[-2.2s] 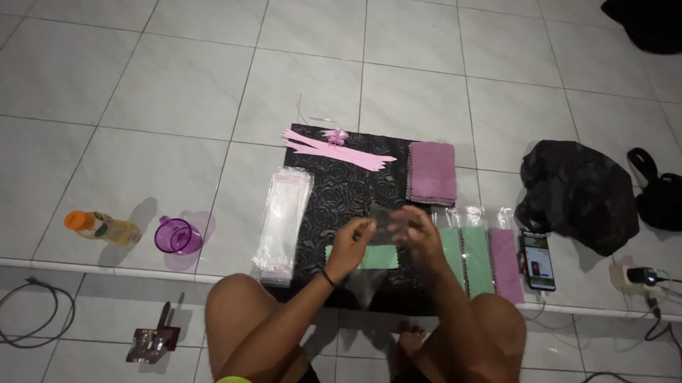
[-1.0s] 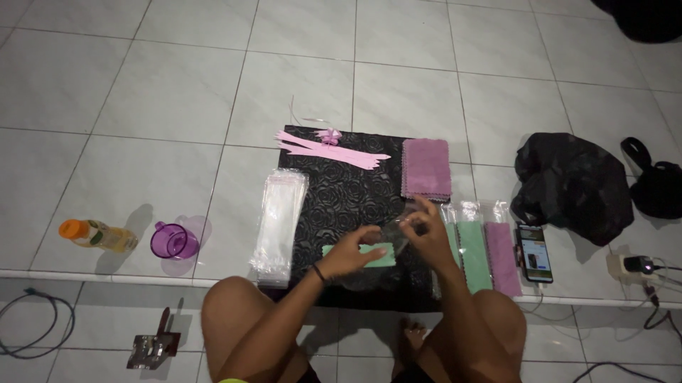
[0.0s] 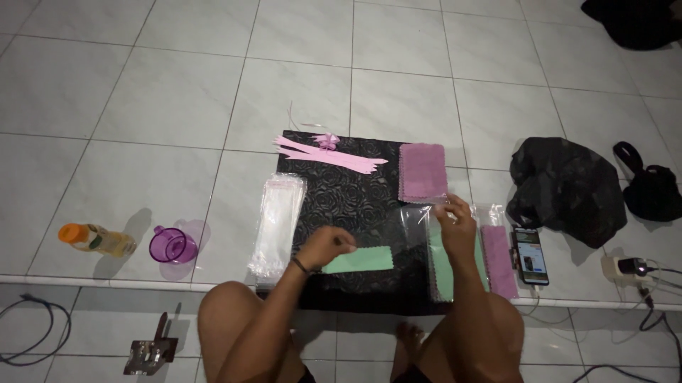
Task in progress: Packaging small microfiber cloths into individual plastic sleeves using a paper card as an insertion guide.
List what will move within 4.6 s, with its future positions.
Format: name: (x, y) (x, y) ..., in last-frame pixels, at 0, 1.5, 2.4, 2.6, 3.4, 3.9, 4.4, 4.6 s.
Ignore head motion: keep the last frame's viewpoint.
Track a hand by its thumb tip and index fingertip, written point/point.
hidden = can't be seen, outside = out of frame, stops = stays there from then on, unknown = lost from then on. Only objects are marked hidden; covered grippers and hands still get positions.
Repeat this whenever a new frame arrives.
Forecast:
clear plastic sleeve: (396, 221) (372, 211) (355, 236) (355, 236) (347, 222) stops
folded green microfiber cloth: (358, 260) (358, 260) (358, 260) (358, 260) (358, 260) (350, 263) (347, 265) (343, 265)
left hand: (353, 250)/(353, 243) (328, 208)/(316, 194) (368, 253)/(367, 217) (368, 251)/(367, 216) (347, 234)/(341, 204) stops
right hand: (436, 209)/(438, 209) (421, 213)/(423, 212) (370, 252)/(367, 245) (371, 250)/(369, 245) (360, 254)/(360, 237) (369, 262)/(371, 246) (363, 267)/(361, 251) (355, 268)/(351, 248)

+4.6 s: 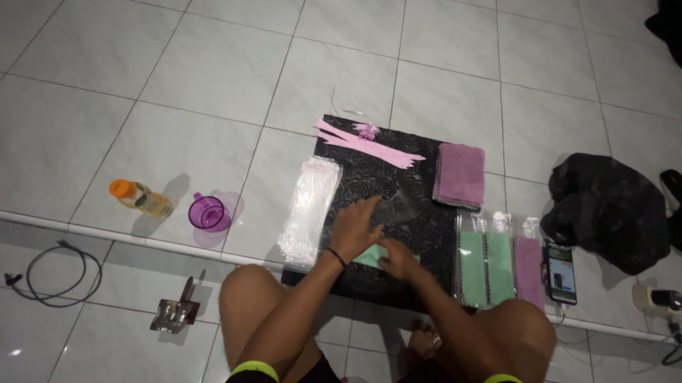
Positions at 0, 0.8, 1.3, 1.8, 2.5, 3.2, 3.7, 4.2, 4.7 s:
clear plastic sleeve: (384, 212) (383, 212) (384, 216) (372, 234) (373, 214) (405, 177) (407, 180) (410, 184) (412, 191)
folded green microfiber cloth: (376, 256) (382, 262) (398, 279) (438, 341) (664, 340) (551, 158) (561, 176) (583, 146) (572, 148)
left hand: (379, 226)/(378, 196) (380, 225)/(379, 195) (378, 234)/(375, 202) (366, 255)/(363, 223) (368, 237)/(363, 194) (393, 191)/(400, 158) (393, 195)/(400, 162) (396, 200)/(404, 167) (397, 204)/(406, 171)
right hand: (377, 261)/(376, 241) (367, 269)/(363, 257) (373, 258)/(373, 258) (388, 262)/(387, 259) (513, 207)/(521, 200) (456, 178)/(460, 175) (511, 169)/(487, 169) (479, 188)/(481, 184) (458, 201)/(463, 185)

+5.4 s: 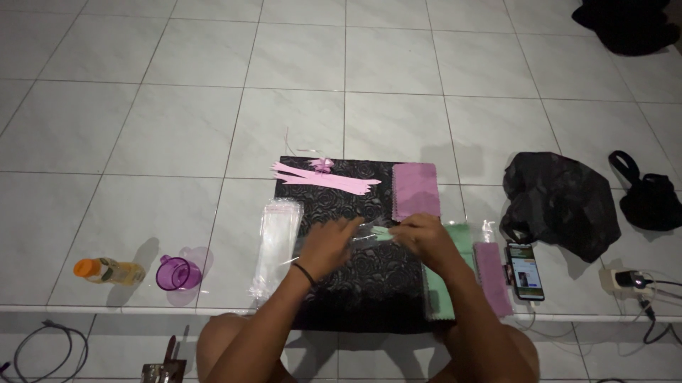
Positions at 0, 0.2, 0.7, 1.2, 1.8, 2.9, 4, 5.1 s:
clear plastic sleeve: (358, 238) (359, 237) (359, 240) (360, 244) (368, 246) (399, 225) (388, 231) (366, 246)
folded green microfiber cloth: (390, 233) (389, 233) (385, 234) (381, 243) (381, 246) (406, 221) (390, 230) (366, 246)
left hand: (345, 249)/(359, 217) (347, 251)/(361, 218) (347, 255)/(364, 220) (353, 255)/(367, 224) (367, 255)/(367, 233) (374, 250)/(371, 228) stops
right hand: (395, 237)/(392, 233) (393, 239)/(390, 233) (391, 239)/(388, 234) (398, 240)/(383, 235) (385, 241)/(391, 243) (436, 208)/(448, 190) (425, 204)/(419, 199) (387, 232)/(383, 225)

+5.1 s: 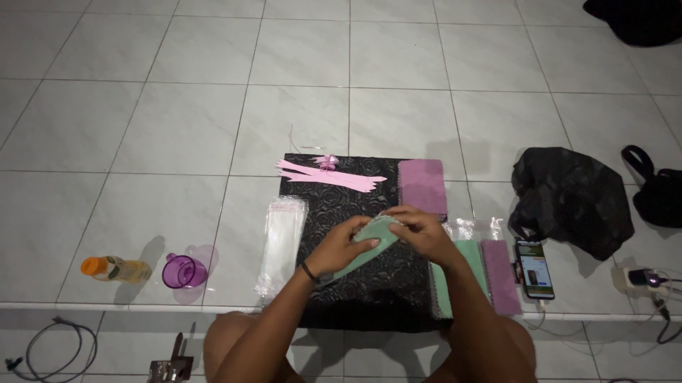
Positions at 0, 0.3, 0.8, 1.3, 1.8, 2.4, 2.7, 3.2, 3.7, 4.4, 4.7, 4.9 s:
clear plastic sleeve: (368, 243) (366, 245) (374, 237) (382, 234) (382, 238) (399, 220) (415, 219) (411, 203) (501, 197) (504, 265) stops
folded green microfiber cloth: (368, 243) (366, 245) (374, 237) (382, 234) (380, 245) (396, 225) (411, 225) (409, 209) (499, 203) (506, 269) stops
left hand: (376, 242)/(374, 224) (375, 241)/(374, 223) (370, 238)/(372, 221) (382, 252)/(375, 218) (374, 236)/(373, 226) (388, 265)/(384, 240) (392, 270)/(395, 248) (401, 263)/(394, 232) (384, 279)/(389, 261) (356, 296)/(361, 279) stops
right hand: (389, 228)/(384, 222) (381, 234)/(379, 226) (389, 232)/(383, 225) (395, 231)/(393, 230) (406, 221)/(420, 187) (422, 201)/(421, 210) (448, 197)/(445, 187) (420, 232)/(419, 211) (507, 227)/(519, 206) (519, 275)/(516, 262) (514, 277)/(519, 261) (508, 280)/(511, 262)

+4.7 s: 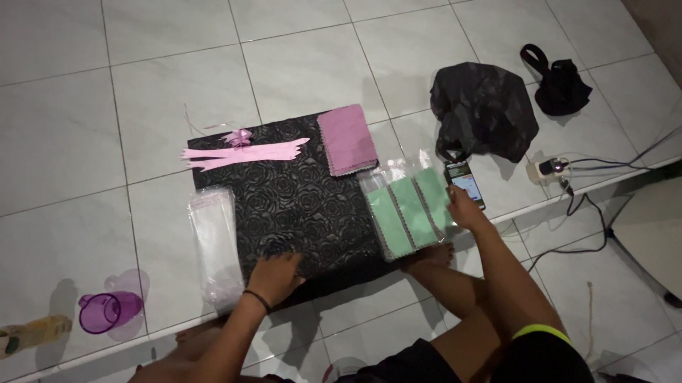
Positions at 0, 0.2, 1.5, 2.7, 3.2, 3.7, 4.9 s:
pink and grey microfiber cloth: hidden hidden (343, 140) (343, 140) (344, 146) (315, 249) (312, 277)
left hand: (300, 279)/(298, 259) (300, 279)/(298, 260) (336, 274)/(337, 272) (340, 273)/(334, 254) (338, 270)/(330, 248) (321, 251)/(317, 212) (286, 281)/(287, 275)
right hand: (447, 204)/(449, 187) (443, 209)/(443, 190) (351, 218)/(354, 205) (349, 203)/(351, 175) (348, 192)/(351, 173) (339, 242)/(329, 234) (380, 261)/(377, 253)

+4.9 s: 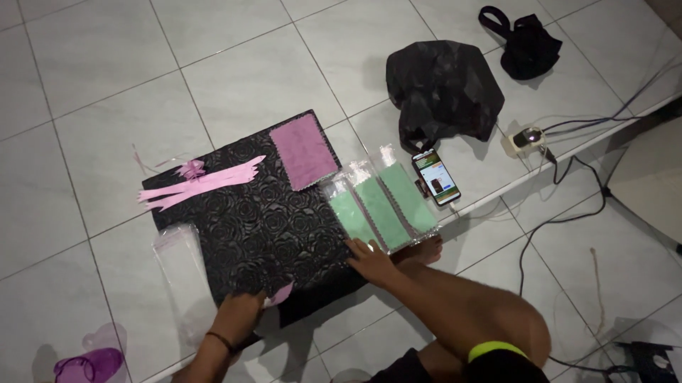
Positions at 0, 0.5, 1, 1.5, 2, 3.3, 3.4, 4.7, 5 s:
pink and grey microfiber cloth: (274, 304) (278, 296) (275, 299) (279, 298) (274, 290) (223, 294) (223, 283) outside outside
left hand: (260, 307)/(261, 300) (262, 305)/(264, 296) (264, 330)/(270, 298) (267, 310)/(271, 302) (271, 283)/(275, 269) (285, 296)/(255, 282) (262, 285)/(250, 273) (247, 344)/(250, 329) outside/(242, 372)
right hand: (356, 267)/(352, 259) (361, 275)/(350, 264) (355, 273)/(346, 250) (340, 277)/(323, 252) (316, 279)/(281, 242) (281, 244)/(261, 236) (289, 241)/(264, 228) (294, 342)/(269, 289) (308, 343)/(307, 336)

